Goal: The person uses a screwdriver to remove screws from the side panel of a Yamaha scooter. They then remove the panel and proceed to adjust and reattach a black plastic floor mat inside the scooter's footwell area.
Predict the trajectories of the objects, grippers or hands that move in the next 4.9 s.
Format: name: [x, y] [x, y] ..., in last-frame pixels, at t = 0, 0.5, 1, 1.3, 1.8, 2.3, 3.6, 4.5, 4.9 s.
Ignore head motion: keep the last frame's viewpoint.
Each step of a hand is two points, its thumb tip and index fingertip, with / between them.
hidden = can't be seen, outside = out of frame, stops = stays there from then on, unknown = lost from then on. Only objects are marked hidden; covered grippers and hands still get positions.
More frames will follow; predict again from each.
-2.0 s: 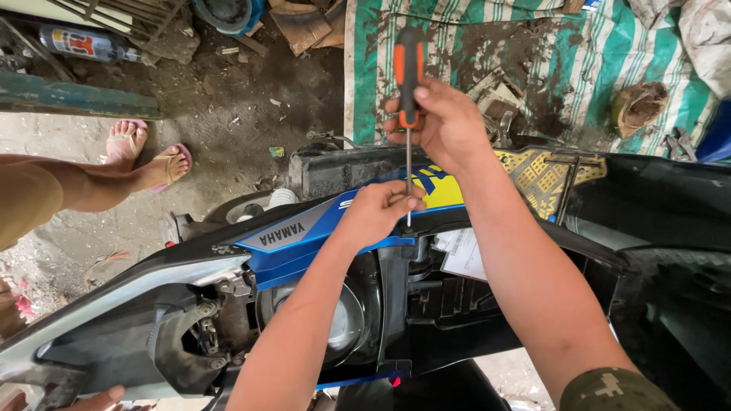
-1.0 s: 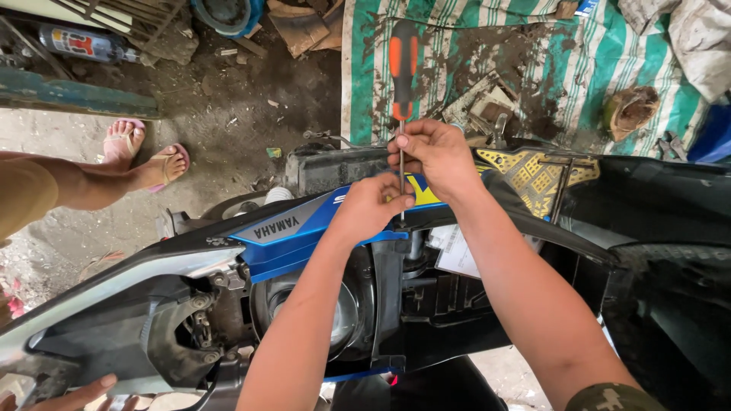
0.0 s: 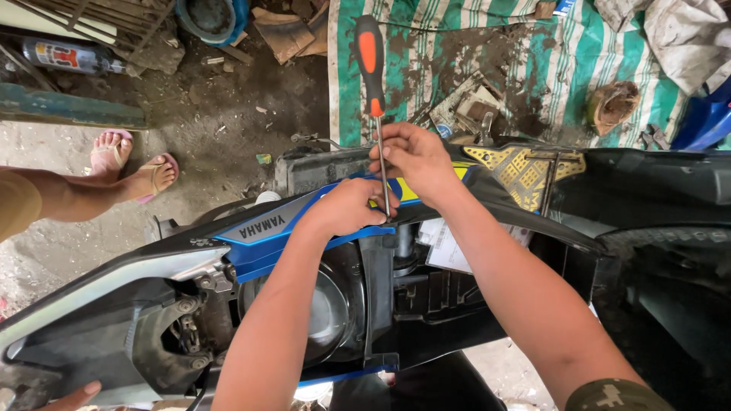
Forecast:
orange and black screwdriver: [376, 103] [379, 101] [487, 82] [553, 223] outside [522, 405] [545, 257] stops
left hand: [383, 218]/[394, 209] [386, 218]/[390, 209] [390, 198]/[384, 208] [375, 252]/[378, 269] [421, 388]/[421, 404] [417, 380]/[416, 379] [518, 241]/[515, 233] [494, 322]/[499, 315] [494, 329]/[498, 324]
right hand: [378, 149]/[375, 136] [379, 150]/[373, 137] [468, 126]/[465, 112] [517, 232]/[514, 241] outside [505, 395]/[500, 395] [513, 286]/[515, 276] [533, 245]/[532, 235] [531, 228]/[529, 223]

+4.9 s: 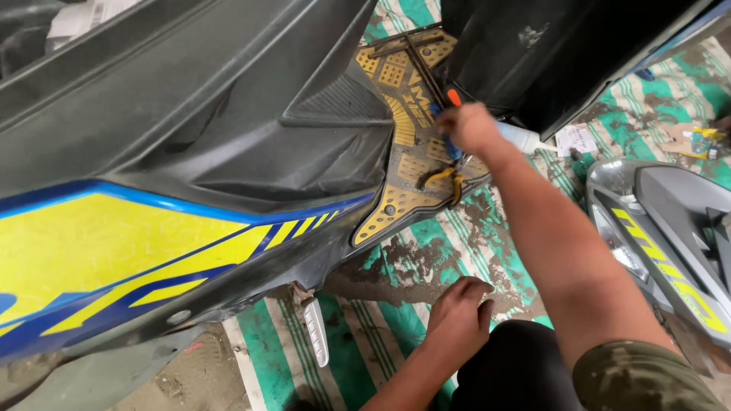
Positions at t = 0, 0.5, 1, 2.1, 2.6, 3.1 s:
blue and white squeeze bottle: [520, 138] [511, 131] [502, 123] [352, 141] [352, 141] hidden
left hand: [489, 304]/[492, 291] [489, 301]/[491, 288] [481, 303]/[481, 290] outside outside unknown
right hand: [443, 128]/[438, 125] [458, 129]/[451, 122] [493, 149]/[498, 145] unknown

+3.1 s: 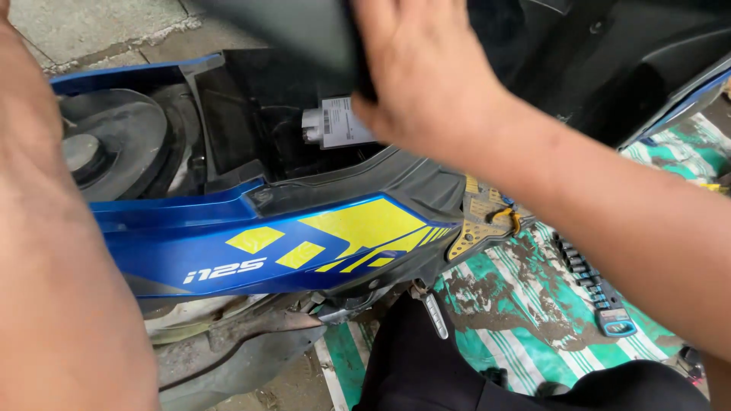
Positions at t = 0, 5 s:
black scooter seat: [297, 34] [339, 137]
yellow and black floor mat: [480, 217] [471, 177]
right hand: [370, 78]/[395, 23] [465, 204]/[470, 194]

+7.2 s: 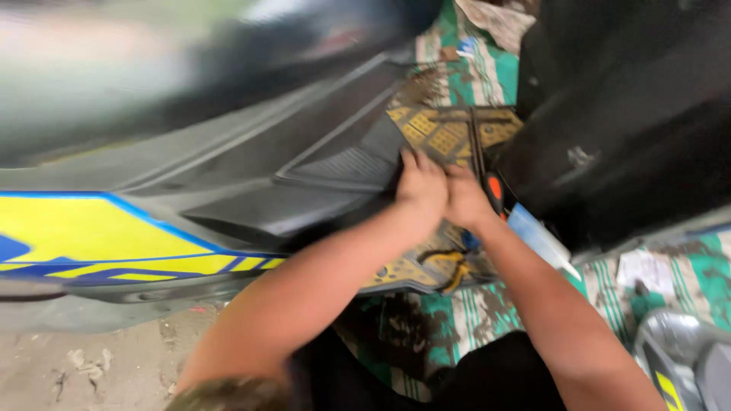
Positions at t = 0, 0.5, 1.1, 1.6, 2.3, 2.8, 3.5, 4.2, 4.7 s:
black plastic center cover panel: [291, 171] [305, 179] [319, 180] [325, 183] [307, 185] [309, 185] [305, 183] [300, 186] [295, 176]
yellow and black floor mat: [440, 143] [409, 236] [409, 236] [409, 236] [409, 236] [428, 220] [436, 196] [444, 188] [442, 189]
left hand: [440, 191]/[434, 170] outside outside outside [182, 212]/[132, 197] [182, 208]/[163, 241] [391, 281]/[378, 265] [385, 254]/[393, 263] [377, 253]/[384, 261]
right hand: [433, 200]/[435, 196] [411, 120]/[409, 127] [408, 125]/[405, 139] [433, 141]/[407, 151] [436, 135]/[409, 150] [436, 186]/[418, 177] [421, 224]/[422, 219] [424, 223]/[433, 226] [427, 227]/[429, 217]

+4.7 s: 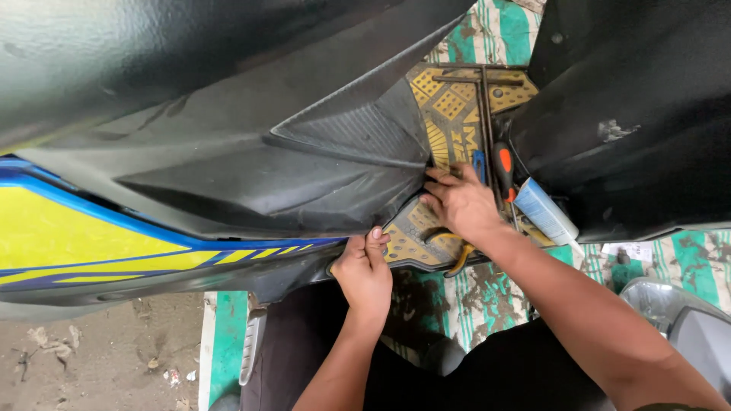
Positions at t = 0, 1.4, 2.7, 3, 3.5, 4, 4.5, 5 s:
black plastic center cover panel: [280, 143] [277, 148] [266, 139] [266, 139] [271, 147] [271, 137] [264, 147] [269, 150]
left hand: [374, 231]/[381, 238] [385, 221]/[391, 231] [375, 228]/[380, 236] [373, 229]/[379, 238] [368, 233]/[373, 240] [380, 249]/[367, 238] [379, 230]/[380, 247] [371, 236]/[375, 244]
right hand: [423, 199]/[425, 189] [400, 255]/[405, 215] [392, 254]/[410, 206] [392, 244]/[411, 206] [421, 195]/[424, 172] [419, 193]/[425, 165] [419, 192]/[428, 163] [417, 187]/[431, 157]

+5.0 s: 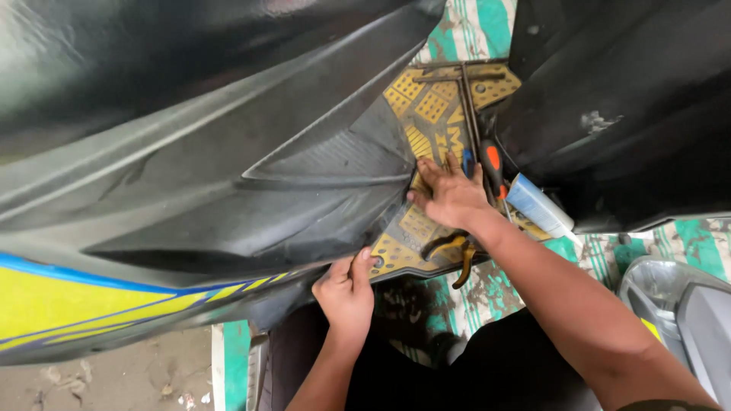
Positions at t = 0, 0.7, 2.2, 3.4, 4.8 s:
black plastic center cover panel: [251, 183] [260, 204] stops
yellow and black floor mat: [434, 154] [431, 178] [429, 164] [420, 147] [418, 132]
left hand: [365, 256]/[370, 263] [442, 232]/[420, 208] [467, 252]/[426, 200] [475, 229]/[429, 170] [475, 211]/[443, 172]
right hand: [409, 198]/[420, 165] [411, 192]/[417, 174] [424, 187]/[420, 175] [425, 153]/[427, 139] [406, 143]/[415, 126]

